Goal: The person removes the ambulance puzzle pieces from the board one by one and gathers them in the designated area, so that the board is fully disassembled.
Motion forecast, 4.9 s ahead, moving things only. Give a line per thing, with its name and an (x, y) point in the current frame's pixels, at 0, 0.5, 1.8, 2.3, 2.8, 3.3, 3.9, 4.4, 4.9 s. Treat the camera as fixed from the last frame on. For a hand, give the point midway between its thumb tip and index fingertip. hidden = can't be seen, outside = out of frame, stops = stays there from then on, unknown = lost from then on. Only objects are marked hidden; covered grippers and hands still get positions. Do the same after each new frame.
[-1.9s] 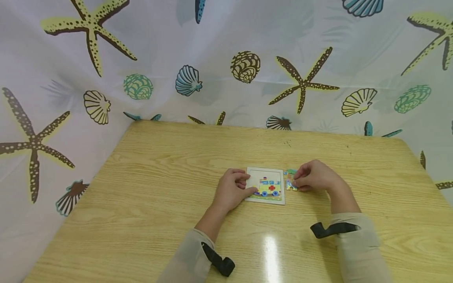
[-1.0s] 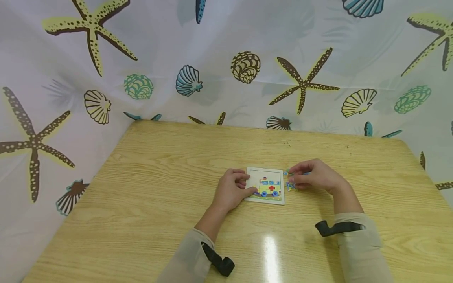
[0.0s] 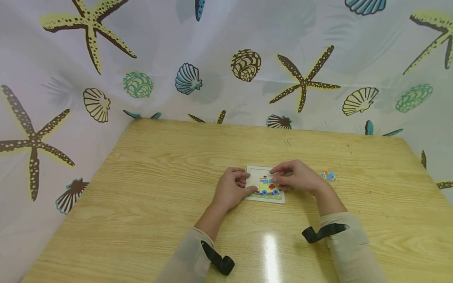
yellow puzzle piece with blue window and siren: (265, 182) (265, 182) (271, 179) (281, 178) (288, 179) (302, 179) (308, 182) stops
right hand: (255, 173) (250, 178) (257, 170) (265, 172) (272, 173) (285, 173) (291, 175) stops

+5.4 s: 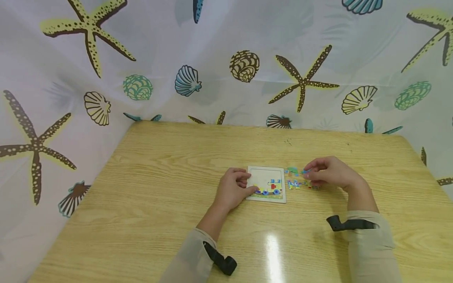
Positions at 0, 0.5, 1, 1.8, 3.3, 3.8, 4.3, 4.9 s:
puzzle piece with red cross: (275, 184) (275, 184) (275, 184) (275, 184) (286, 180) (297, 180) (303, 181) (311, 180)
right hand: (285, 170) (276, 170) (264, 177) (262, 180) (271, 174) (281, 173) (286, 174) (292, 175)

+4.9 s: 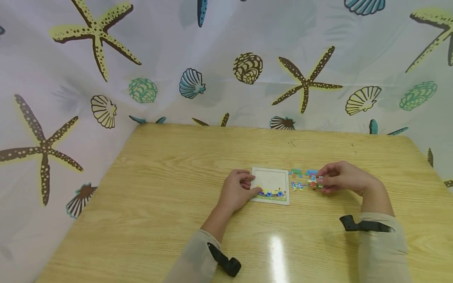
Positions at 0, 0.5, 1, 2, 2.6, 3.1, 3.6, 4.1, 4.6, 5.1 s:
puzzle piece with red cross: (316, 182) (326, 183) (334, 183) (338, 187) stops
right hand: (297, 176) (305, 176) (312, 176) (318, 177) (316, 171) (309, 170) (305, 170) (301, 169) (296, 170) (290, 171)

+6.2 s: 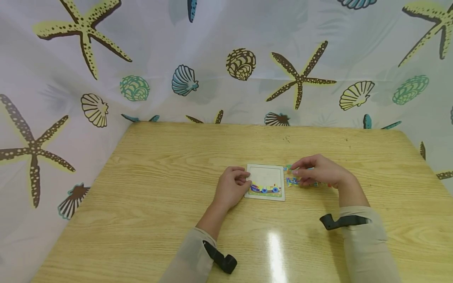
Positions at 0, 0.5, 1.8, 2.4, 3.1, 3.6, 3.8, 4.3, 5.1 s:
corner puzzle piece with blue-purple ambulance front: (255, 189) (255, 189) (255, 189) (255, 189) (255, 189) (255, 189) (258, 188) (259, 188) (273, 184)
right hand: (274, 168) (269, 169) (253, 176) (246, 179) (241, 182) (243, 183) (245, 181) (247, 178) (258, 174)

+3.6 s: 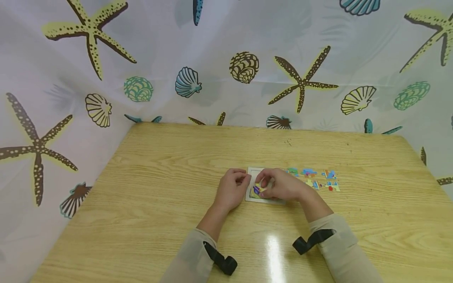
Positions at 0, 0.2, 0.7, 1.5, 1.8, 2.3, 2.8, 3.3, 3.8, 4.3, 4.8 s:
corner puzzle piece with blue-purple ambulance front: (256, 191) (259, 190) (260, 191) (274, 187) (283, 187) (291, 192) (294, 199) stops
right hand: (244, 185) (246, 183) (248, 180) (259, 177) (266, 177) (274, 183) (279, 189) (273, 183) (264, 179) (255, 183) (254, 188)

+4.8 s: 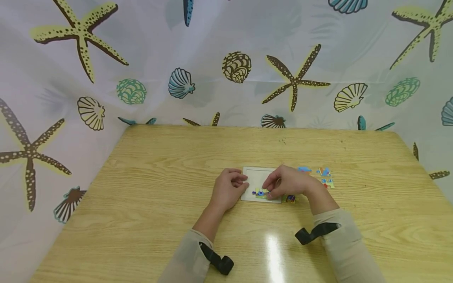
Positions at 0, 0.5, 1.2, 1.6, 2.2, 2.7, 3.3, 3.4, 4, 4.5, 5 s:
edge puzzle piece with blue wheel: (260, 193) (261, 193) (264, 190) (273, 189) (286, 185) (297, 188) (307, 195) stops
right hand: (250, 188) (250, 187) (253, 183) (260, 182) (273, 179) (282, 180) (291, 186) (293, 187) (293, 180) (280, 174) (271, 176)

